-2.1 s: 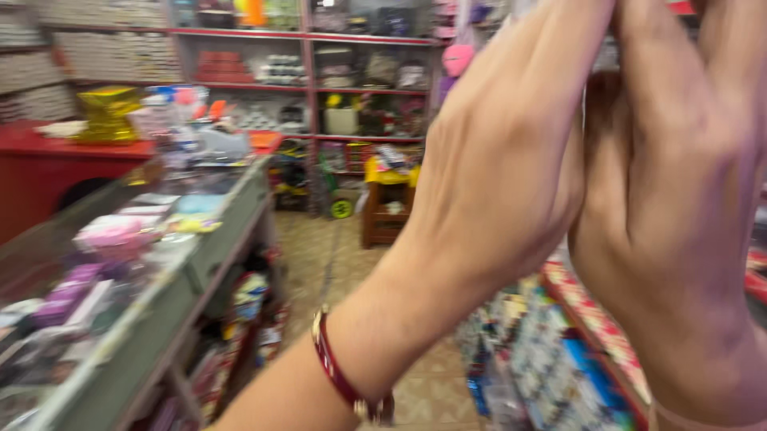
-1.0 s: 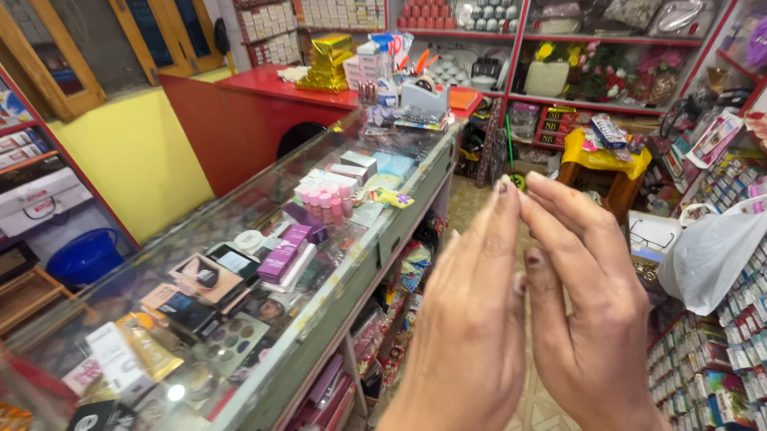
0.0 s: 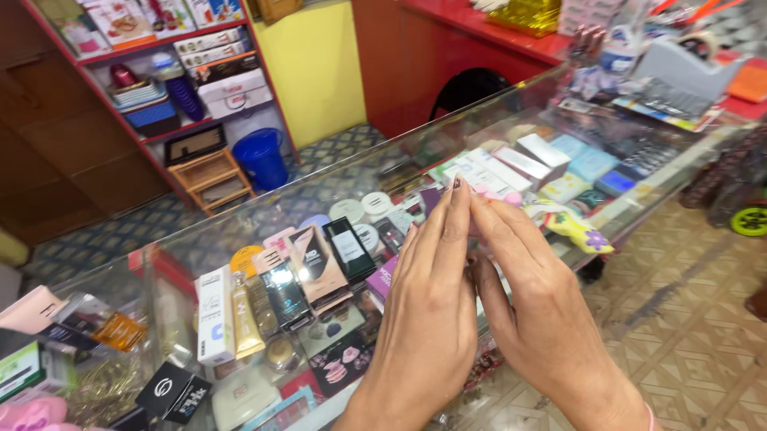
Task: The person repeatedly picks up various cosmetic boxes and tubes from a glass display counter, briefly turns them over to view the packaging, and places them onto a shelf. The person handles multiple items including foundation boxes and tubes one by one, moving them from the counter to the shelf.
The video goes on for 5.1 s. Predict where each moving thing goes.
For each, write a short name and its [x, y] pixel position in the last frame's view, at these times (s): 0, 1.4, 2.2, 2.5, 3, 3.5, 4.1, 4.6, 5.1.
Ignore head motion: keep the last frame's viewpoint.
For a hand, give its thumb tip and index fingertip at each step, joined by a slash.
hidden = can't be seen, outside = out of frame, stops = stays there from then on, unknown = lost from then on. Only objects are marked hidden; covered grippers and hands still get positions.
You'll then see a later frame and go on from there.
purple cosmetic box with white lettering: [383, 280] [408, 268] [389, 298] [381, 296] [391, 261] [388, 261] [377, 260] [387, 250] [387, 250]
peach HD foundation box: [316, 266] [316, 266] [316, 266] [316, 266] [316, 266] [316, 266] [316, 266] [311, 248] [325, 236]
left hand: [457, 273]/[455, 183] [405, 298]/[388, 256] [380, 330]/[364, 276] [389, 322]/[367, 279] [425, 295]/[376, 245] [417, 302]/[375, 244] [382, 286]/[346, 252] [312, 333]/[281, 295] [312, 323]/[284, 290]
right hand: [482, 262]/[474, 193] [449, 252]/[419, 230] [424, 290]/[401, 267] [416, 278]/[393, 260] [439, 284]/[404, 240] [443, 266]/[408, 233] [405, 273]/[376, 242] [329, 311]/[294, 288] [337, 274]/[325, 246]

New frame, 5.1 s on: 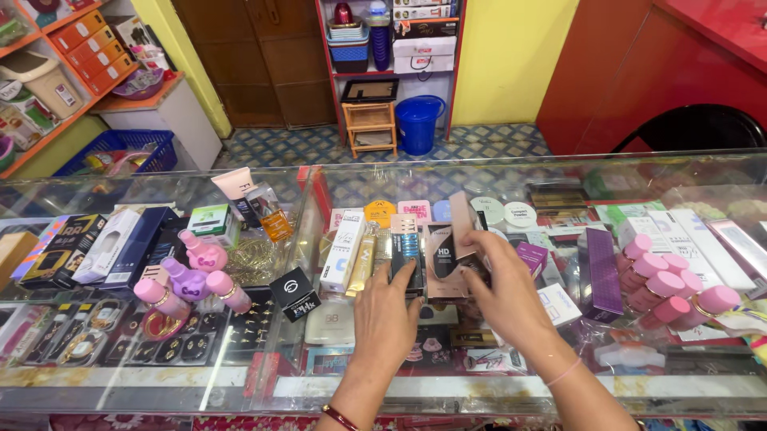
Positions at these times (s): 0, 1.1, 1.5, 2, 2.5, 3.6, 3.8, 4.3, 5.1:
black and peach FIT SKIN foundation box: [406, 251] [392, 234] [386, 228] [275, 281] outside hidden hidden hidden hidden
left hand: [420, 302]/[409, 260] [388, 281]/[368, 237] [391, 299]/[341, 234] [303, 373]/[241, 320] outside unknown
right hand: [466, 272]/[467, 240] [419, 259]/[421, 238] [392, 264]/[399, 228] [309, 321]/[286, 291] outside unknown

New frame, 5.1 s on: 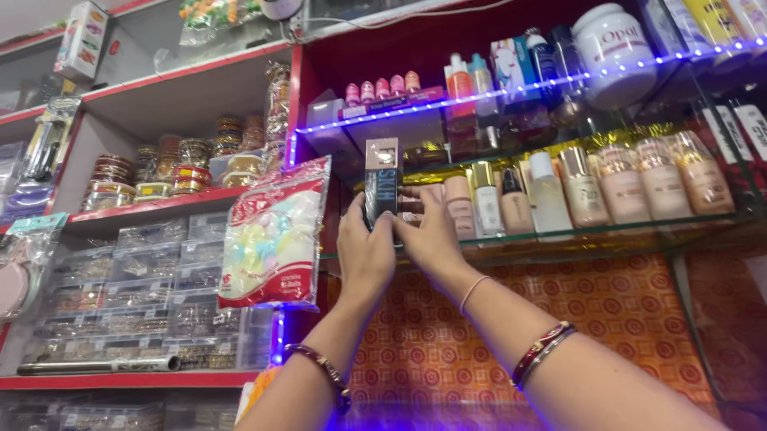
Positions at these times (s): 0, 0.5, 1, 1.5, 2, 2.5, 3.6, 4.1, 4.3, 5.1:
black and peach FIT SKIN foundation box: [382, 186] [344, 194] [339, 203] [341, 206] [348, 208] [350, 208] [348, 210] [345, 215] [345, 215] hidden
left hand: [384, 214]/[361, 194] [359, 220]/[326, 204] [355, 224]/[331, 215] [350, 223]/[339, 220] [355, 238]/[335, 223] [355, 237]/[332, 221] [354, 238]/[334, 223] [369, 239]/[337, 210] [381, 251]/[359, 217] outside
right hand: [388, 217]/[400, 192] [359, 231]/[366, 213] [350, 238]/[352, 223] [344, 235]/[351, 231] [349, 263]/[352, 252] [353, 265]/[355, 253] [346, 274]/[354, 255] [371, 240]/[362, 221] [384, 255]/[378, 227] outside

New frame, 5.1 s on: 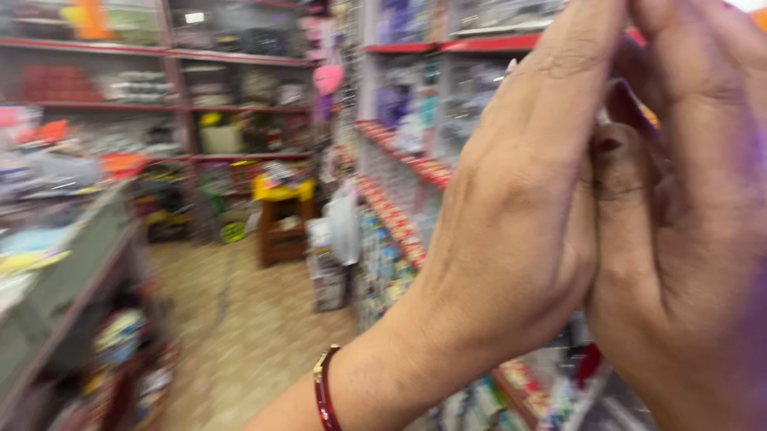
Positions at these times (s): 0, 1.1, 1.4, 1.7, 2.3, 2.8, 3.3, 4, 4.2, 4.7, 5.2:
left hand: [577, 148]/[589, 6] outside outside outside unknown
right hand: [631, 135]/[657, 20] outside outside outside unknown

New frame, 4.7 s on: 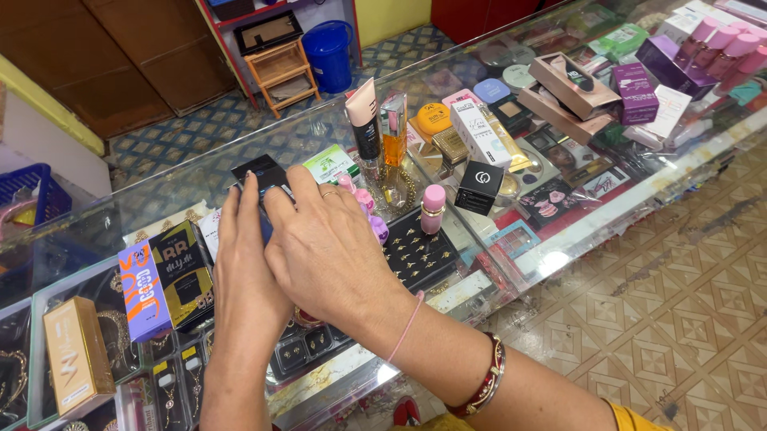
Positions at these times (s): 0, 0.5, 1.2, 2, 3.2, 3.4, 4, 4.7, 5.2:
black and peach FIT SKIN foundation box: [265, 186] [288, 159] [711, 317] hidden hidden hidden hidden hidden hidden
left hand: [293, 239]/[243, 173] [317, 211]/[221, 130] outside/[702, 164] unknown
right hand: [278, 235]/[281, 210] [317, 225]/[323, 181] unknown

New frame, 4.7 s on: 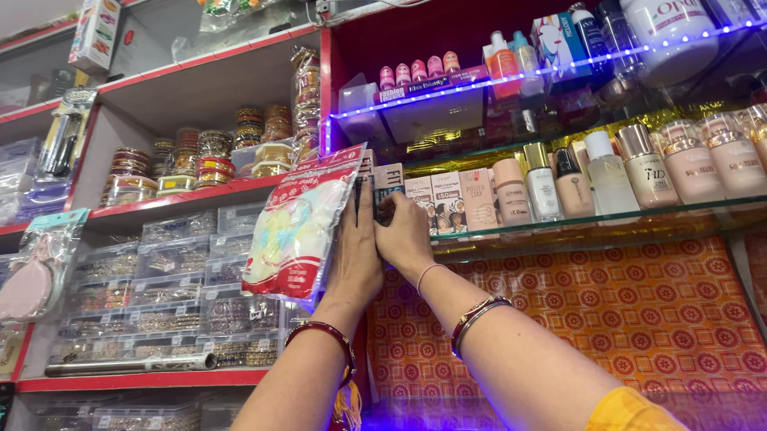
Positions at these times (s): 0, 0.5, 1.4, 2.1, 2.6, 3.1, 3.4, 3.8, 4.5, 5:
black and peach FIT SKIN foundation box: [389, 186] [389, 186] [389, 186] [391, 191] [391, 189] [392, 190] [390, 187] [392, 189] [412, 185] [412, 185]
black and peach FIT SKIN foundation box: [367, 186] [364, 190] [361, 192] [360, 197] [362, 199] [362, 199] [361, 198] [363, 199] [412, 202] [412, 202]
red and clear bag of cotton balls: [302, 227] [308, 226] [306, 225] [305, 225] [304, 223] [305, 223] [303, 223] [305, 222] [336, 228] [336, 228]
left hand: [373, 243]/[360, 180] [372, 233]/[352, 197] [376, 257]/[350, 211] [370, 263]/[355, 220] [376, 262]/[357, 219] [377, 258]/[359, 218] [376, 260]/[359, 219] [374, 259]/[361, 218] [433, 239]/[403, 185] [443, 262]/[419, 200]
right hand: [367, 216]/[381, 208] [373, 226]/[375, 216] [373, 225]/[377, 226] [374, 226]/[377, 230] [378, 223]/[377, 227] [378, 222]/[379, 224] [381, 220]/[383, 220] [380, 222]/[382, 224] [424, 206]/[421, 196] [449, 242]/[448, 220]

